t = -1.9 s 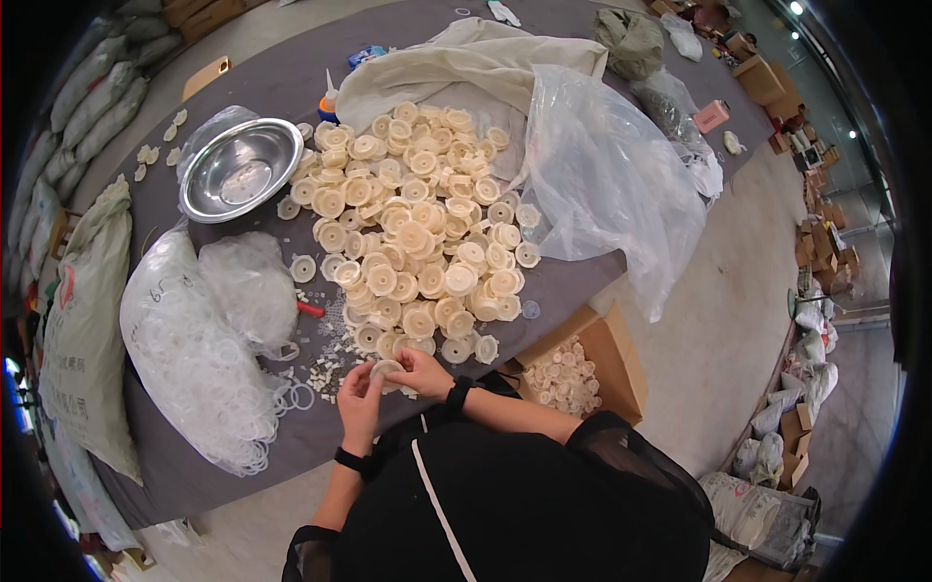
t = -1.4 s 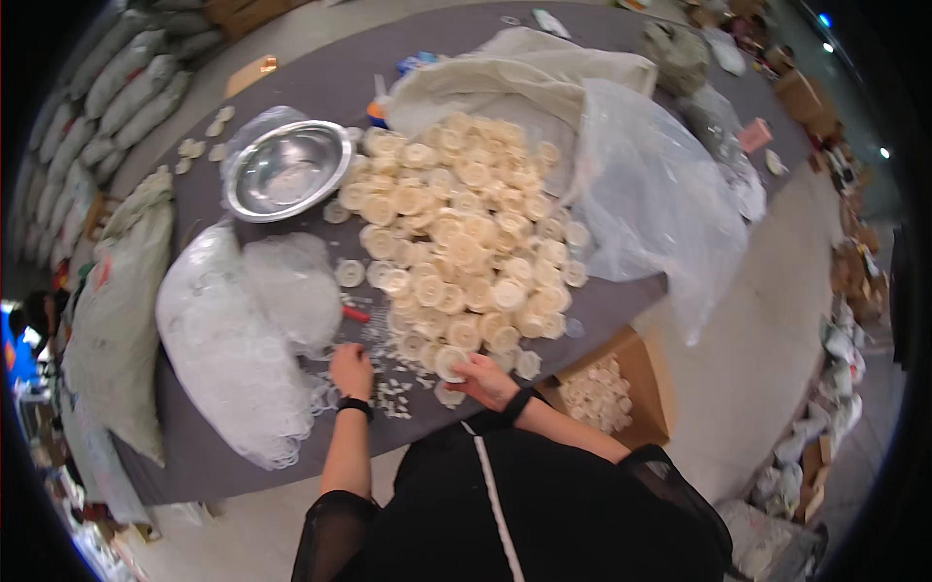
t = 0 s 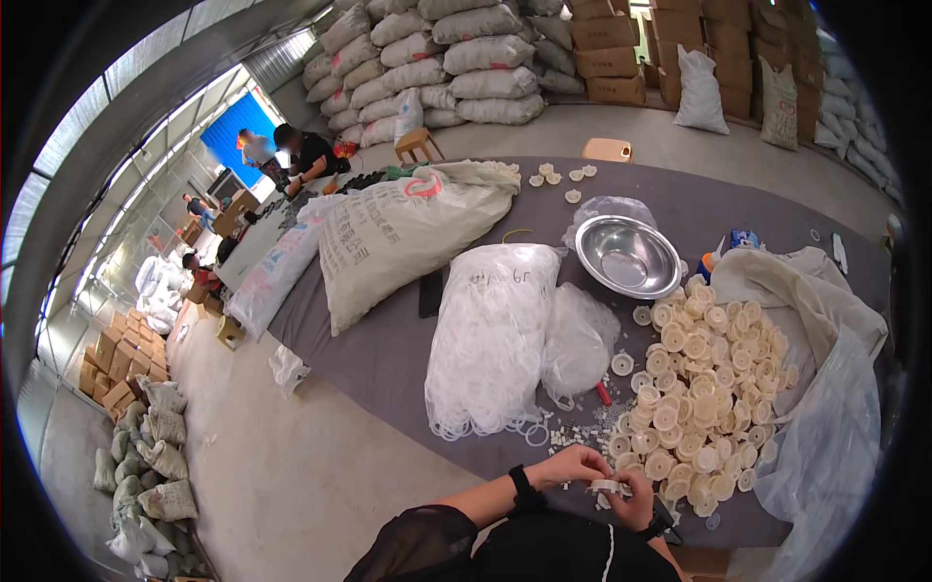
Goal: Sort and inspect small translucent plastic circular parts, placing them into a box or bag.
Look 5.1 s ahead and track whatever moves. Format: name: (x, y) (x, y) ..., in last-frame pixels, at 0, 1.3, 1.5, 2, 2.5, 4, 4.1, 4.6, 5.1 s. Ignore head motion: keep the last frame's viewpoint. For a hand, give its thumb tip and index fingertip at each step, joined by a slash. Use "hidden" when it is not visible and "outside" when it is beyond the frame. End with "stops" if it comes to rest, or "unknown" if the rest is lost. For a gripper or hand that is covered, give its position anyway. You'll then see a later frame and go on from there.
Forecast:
left hand: (601, 479)/(607, 476) (594, 467)/(600, 473) (597, 476)/(596, 480) (604, 471)/(602, 474) (599, 466)/(605, 472) (582, 430)/(582, 423) (585, 434)/(585, 427) (618, 479)/(620, 472) (581, 416)/(582, 411)
right hand: (606, 491)/(615, 482) (599, 486)/(606, 476) (600, 488)/(609, 478) (605, 485)/(614, 474) (606, 483)/(615, 473) (659, 496)/(657, 495) (650, 494)/(648, 492) (631, 479)/(623, 479) (646, 484)/(638, 483)

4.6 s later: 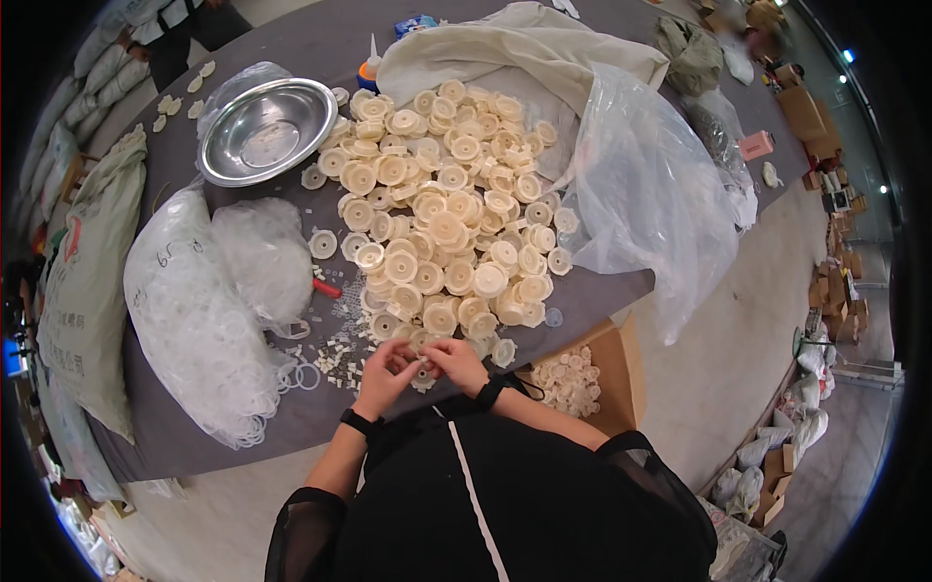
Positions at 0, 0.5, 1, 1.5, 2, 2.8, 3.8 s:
translucent round plastic cap: hidden hidden hidden hidden hidden (439, 313) (408, 334)
left hand: (412, 361)/(409, 353) (330, 322)/(327, 317) (361, 355)/(354, 348) (374, 363)/(372, 354) (389, 363)/(391, 352) (412, 291)/(408, 282) (404, 340)/(393, 338)
right hand: (425, 351)/(420, 353) (446, 344)/(438, 347) (433, 346)/(425, 348) (399, 354)/(392, 353) (407, 353)/(400, 352) (455, 314)/(448, 311) (416, 347)/(414, 339)

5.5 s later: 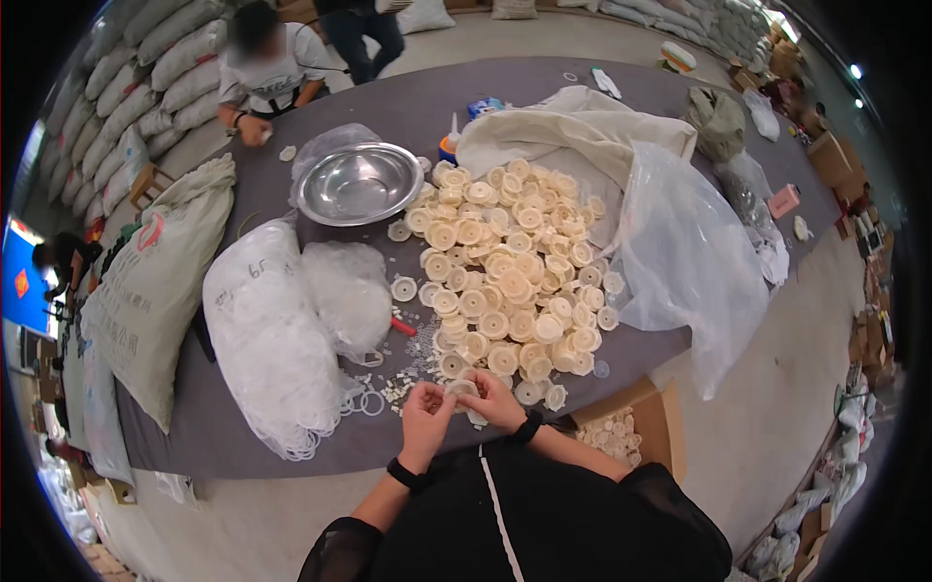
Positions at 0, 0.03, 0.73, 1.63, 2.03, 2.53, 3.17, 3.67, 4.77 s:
translucent round plastic cap: (462, 393) (463, 393) (458, 419) (361, 361) (339, 334) (337, 366) (336, 361) (380, 380) (478, 385)
large clear bag of white rings: (271, 339) (271, 339) (271, 339) (268, 334) (263, 333) (267, 336) (269, 331) (268, 332) (285, 353)
left hand: (447, 394)/(440, 393) (449, 395)/(442, 394) (448, 425)/(442, 424) (257, 417)/(261, 416) (273, 421)/(282, 420) (280, 443)/(287, 447) (274, 432)/(284, 431) (284, 427)/(265, 419) (432, 370)/(428, 365)
right hand: (457, 398)/(458, 387) (459, 398)/(459, 387) (457, 421)/(452, 414) (360, 360)/(356, 356) (337, 334)/(337, 329) (333, 366)/(335, 362) (332, 359)/(334, 353) (379, 379)/(378, 373) (478, 384)/(467, 377)

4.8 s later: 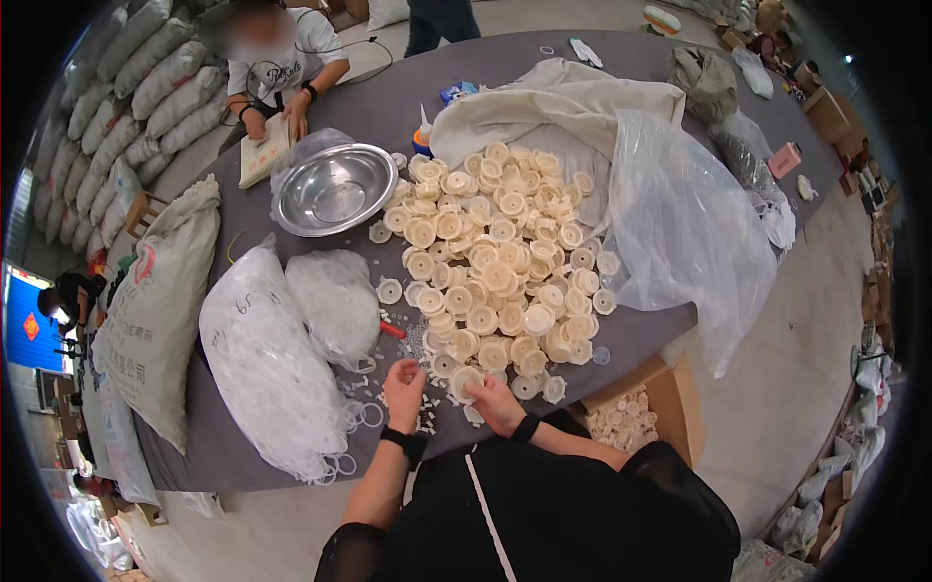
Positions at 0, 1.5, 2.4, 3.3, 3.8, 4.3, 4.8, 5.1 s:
translucent round plastic cap: (467, 384) (457, 440) (456, 448) (454, 444) (454, 456) (453, 457) (456, 450) (444, 439)
left hand: (422, 371)/(418, 366) (441, 438)/(444, 431) (458, 460)/(447, 432) (462, 453)/(447, 432) (465, 461)/(452, 444) (466, 467)/(445, 455) (449, 461)/(445, 451) (440, 438)/(434, 437)
right hand: (467, 384)/(457, 376) (470, 443)/(455, 432) (472, 442)/(457, 437) (468, 442)/(458, 434) (472, 448)/(461, 439) (466, 451)/(458, 444) (467, 449)/(465, 437) (467, 447)/(466, 433)

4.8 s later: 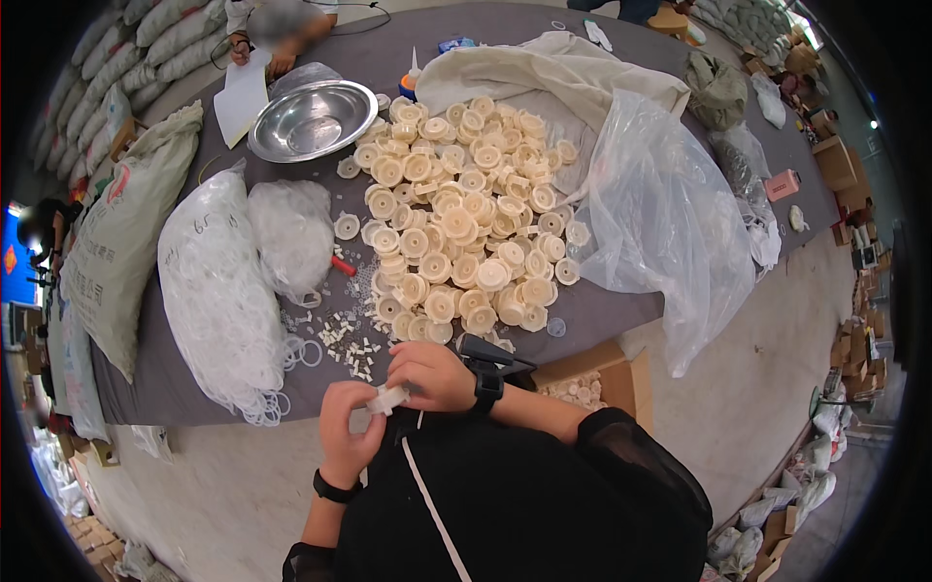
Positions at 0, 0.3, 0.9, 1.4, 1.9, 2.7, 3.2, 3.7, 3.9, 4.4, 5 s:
translucent round plastic cap: (386, 399) (380, 389) (330, 289) stops
light orange plastic stool: hidden hidden hidden (477, 528) (460, 521) (511, 495) (524, 473) hidden hidden hidden hidden
left hand: (376, 408)/(371, 396) (374, 386)/(370, 384) (363, 402)/(362, 400) (322, 400)/(319, 391) (314, 393)/(312, 386) (404, 397)/(398, 396) (410, 419)/(402, 417) (350, 448)/(342, 448) (335, 455)/(329, 455) (317, 456)/(311, 457) (355, 317)/(354, 313)
right hand: (396, 398)/(395, 384) (400, 399)/(402, 384) (429, 408)/(431, 405) (457, 469)/(455, 473) (444, 481)/(442, 484) (532, 453)/(522, 458) (514, 457)/(506, 457) (526, 444)/(520, 444) (521, 422)/(516, 424) (464, 394)/(463, 397) (427, 389)/(420, 390)

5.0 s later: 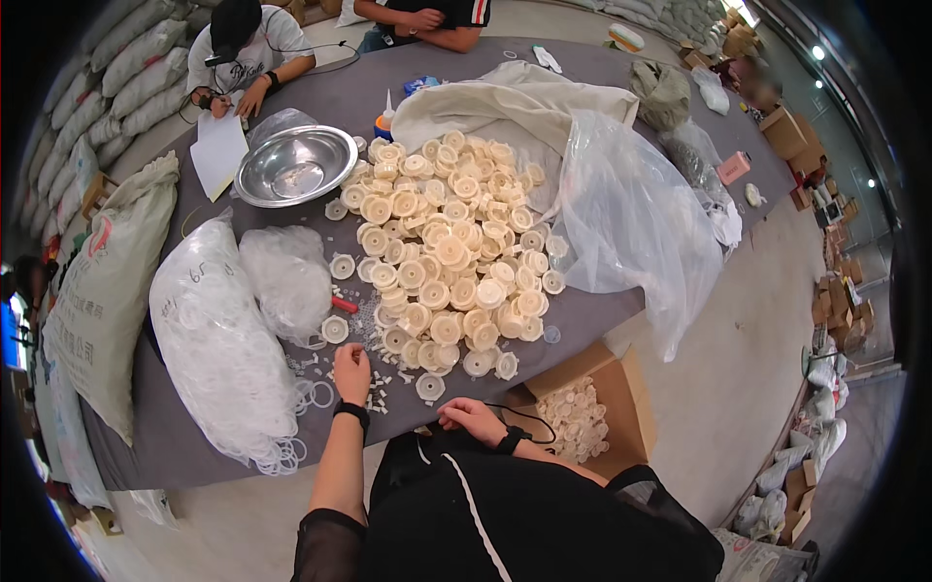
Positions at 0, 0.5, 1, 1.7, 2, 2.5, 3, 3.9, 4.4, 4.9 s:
left hand: (363, 354)/(361, 350) (371, 359)/(366, 355) (440, 382)/(438, 373) (386, 357)/(370, 337) (423, 334)/(415, 304) (348, 371)/(343, 359) (360, 367)/(354, 361) (405, 354)/(399, 347) (437, 367)/(430, 355) (461, 372)/(458, 361)
right hand: (446, 411)/(438, 414) (460, 380)/(450, 384) (442, 375)/(431, 377) (483, 302)/(455, 303) (465, 278)/(466, 252) (463, 279)/(462, 257) (449, 330)/(441, 319) (441, 350)/(430, 348) (450, 345)/(449, 347) (462, 350)/(460, 353)

